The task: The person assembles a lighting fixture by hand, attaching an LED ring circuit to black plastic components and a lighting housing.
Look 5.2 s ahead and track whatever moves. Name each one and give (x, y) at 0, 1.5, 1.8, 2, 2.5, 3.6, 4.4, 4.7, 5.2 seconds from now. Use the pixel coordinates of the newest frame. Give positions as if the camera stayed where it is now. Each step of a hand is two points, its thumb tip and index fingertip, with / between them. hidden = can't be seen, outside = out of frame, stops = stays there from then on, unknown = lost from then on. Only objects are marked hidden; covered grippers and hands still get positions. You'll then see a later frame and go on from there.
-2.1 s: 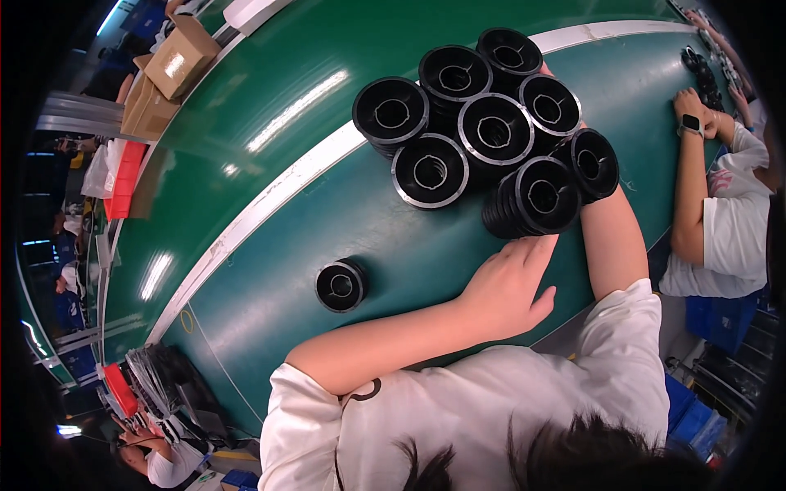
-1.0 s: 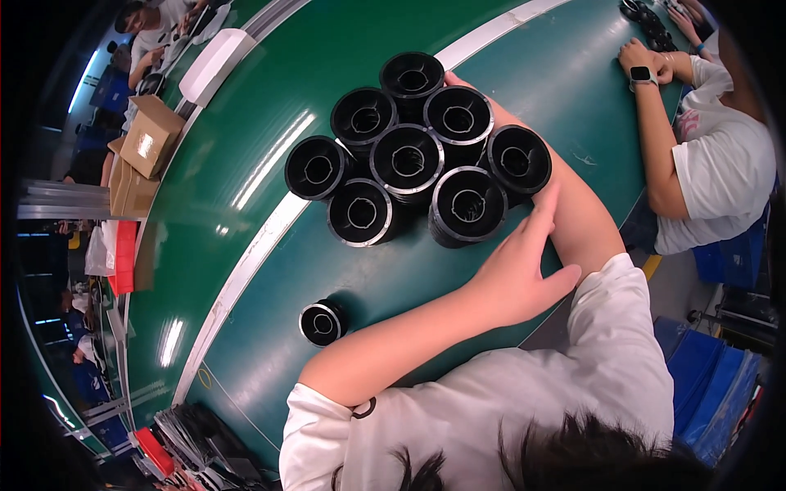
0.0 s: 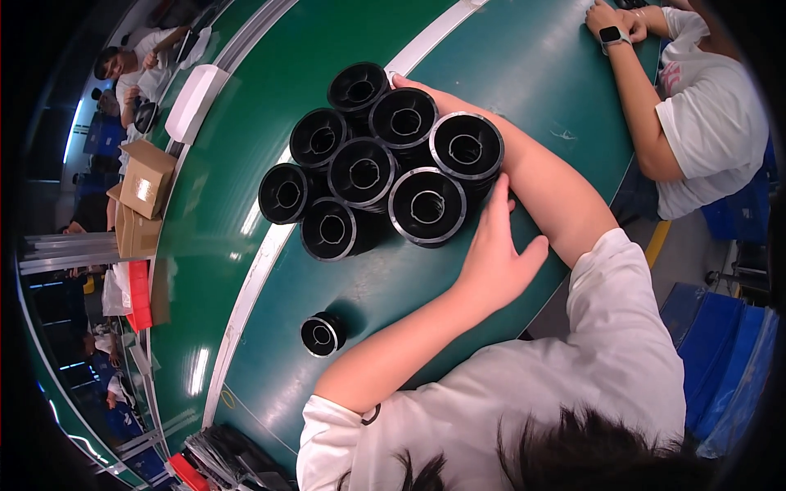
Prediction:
left hand: (539, 245)/(504, 176) (549, 295)/(539, 222) (420, 409)/(413, 307) (263, 284)/(253, 228) (266, 249)/(274, 206) (295, 234)/(314, 200) (299, 232)/(316, 198) (295, 232)/(300, 199) (299, 231)/(306, 196)
right hand: (391, 75)/(374, 103) (393, 73)/(366, 96) (393, 75)/(355, 88) (398, 75)/(363, 86) (401, 79)/(368, 89) (398, 77)/(373, 89) (404, 74)/(374, 89) (405, 71)/(376, 94) (406, 72)/(383, 98)

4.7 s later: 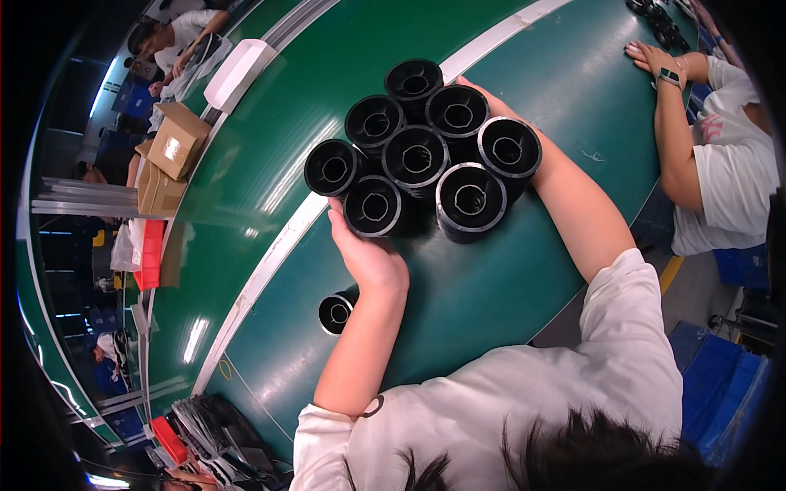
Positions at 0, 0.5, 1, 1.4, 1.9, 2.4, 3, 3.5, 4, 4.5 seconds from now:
left hand: (329, 211)/(336, 181) (333, 210)/(343, 178) (286, 200)/(299, 176) (288, 156)/(349, 143) (386, 212)/(362, 130) (379, 198)/(366, 135) (323, 185)/(367, 139) (337, 168)/(390, 146) (326, 167)/(372, 148) (307, 178)/(350, 161)
right hand: (456, 75)/(424, 92) (456, 76)/(431, 97) (461, 74)/(426, 83) (468, 74)/(429, 82) (494, 61)/(447, 71) (463, 60)/(424, 59) (458, 75)/(422, 60) (476, 31)/(425, 56) (462, 46)/(411, 75) (440, 63)/(403, 82)

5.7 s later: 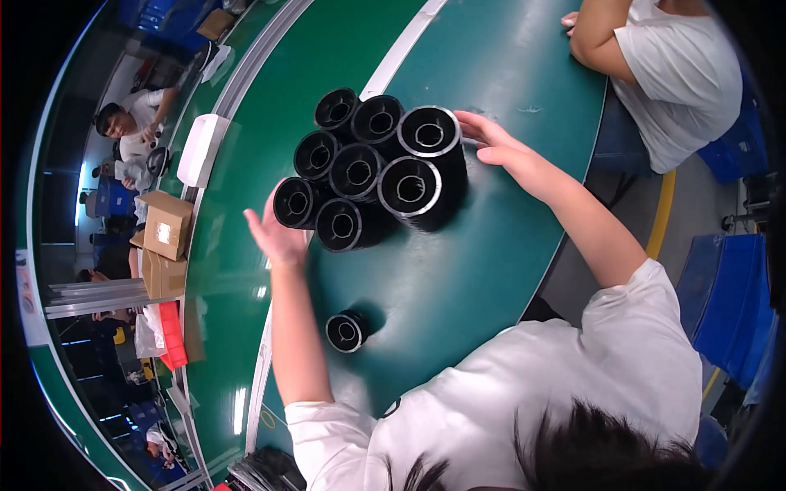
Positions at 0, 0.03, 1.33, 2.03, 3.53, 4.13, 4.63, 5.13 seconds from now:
left hand: (248, 208)/(283, 178) (237, 214)/(272, 186) (398, 248)/(403, 221) (412, 240)/(403, 218) (457, 236)/(396, 213) (470, 250)/(407, 220) stops
right hand: (484, 152)/(459, 115) (479, 157)/(454, 117) (457, 183)/(424, 138) (460, 186)/(425, 134) (440, 209)/(421, 194) (434, 215)/(415, 204) (434, 214)/(413, 204) (438, 216)/(409, 195)

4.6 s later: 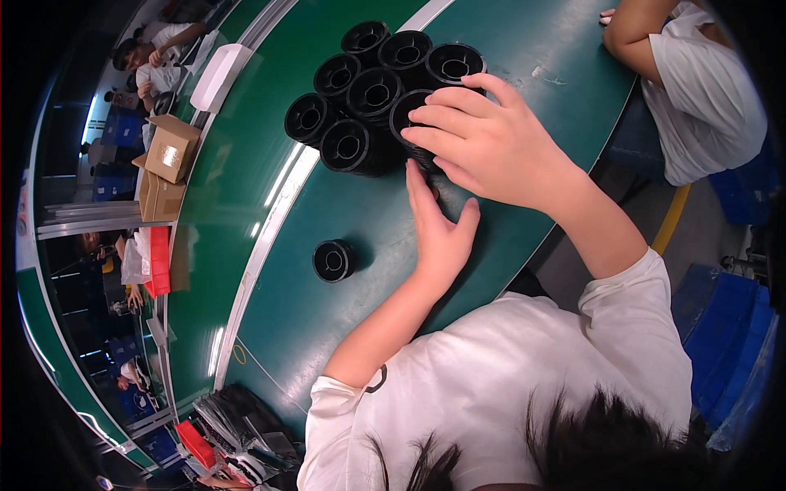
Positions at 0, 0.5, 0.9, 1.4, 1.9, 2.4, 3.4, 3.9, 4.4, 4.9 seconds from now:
short stack of black plastic rings: (334, 260) (334, 260) (334, 260) (334, 260) (334, 260) (334, 260) (334, 260) (332, 260) (351, 246) (402, 204)
black plastic ring: hidden hidden hidden hidden hidden hidden hidden (332, 255) (353, 233) (406, 192)
left hand: (472, 202)/(412, 161) (471, 200)/(412, 158) (467, 200)/(403, 158) (465, 201)/(391, 154) unknown
right hand: (443, 153)/(424, 138) (447, 155)/(421, 126) (498, 104)/(487, 53) (457, 148)/(455, 119) (448, 140)/(445, 114) (491, 56)/(462, 41) (547, 76)/(510, 43) unknown

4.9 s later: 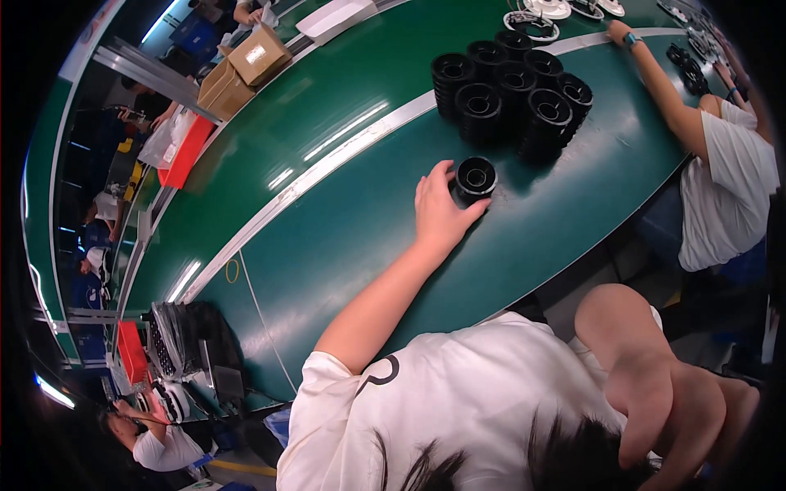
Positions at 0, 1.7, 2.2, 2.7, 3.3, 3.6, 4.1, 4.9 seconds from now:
short stack of black plastic rings: (474, 182) (491, 170) stops
black plastic ring: (476, 177) (481, 106) (481, 82) (482, 87) (483, 86) (492, 81) (492, 81) hidden
LED ring housing: (531, 26) (531, 26) (531, 26) (531, 26) (531, 26) (531, 26) (429, 81) (365, 50)
white round wired base: (548, 6) (548, 6) (548, 6) (548, 6) (548, 6) (548, 6) (548, 6) (311, 105)
left hand: (484, 204)/(448, 163) (487, 165)/(442, 117) (488, 125)/(444, 89) (491, 130)/(445, 90) (489, 132)/(445, 90) (479, 127)/(437, 89) (401, 95)/(387, 100) (295, 71)/(291, 66)

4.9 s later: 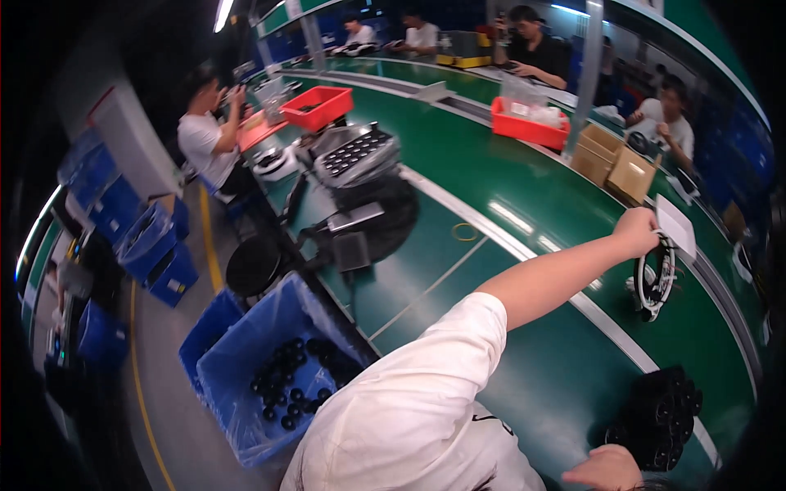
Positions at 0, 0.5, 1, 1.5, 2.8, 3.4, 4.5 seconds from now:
LED ring housing: (656, 270) (559, 312) (604, 304) (635, 278) (647, 277) (636, 281) (643, 314)
white round wired base: (641, 292) (536, 374) (533, 385) (555, 355) (576, 349) (562, 358) (566, 373)
left hand: (640, 237)/(641, 229) (577, 274)/(587, 264) (600, 299)/(617, 280) (591, 316)/(588, 301) (586, 297)/(582, 281) (590, 308)/(591, 286) (582, 321)/(587, 304)
right hand: (581, 490)/(573, 474) (617, 322)/(616, 304) (622, 344)/(609, 332) (595, 330)/(567, 329) (592, 339)/(597, 331) (588, 337)/(593, 322) (589, 438)/(600, 435)

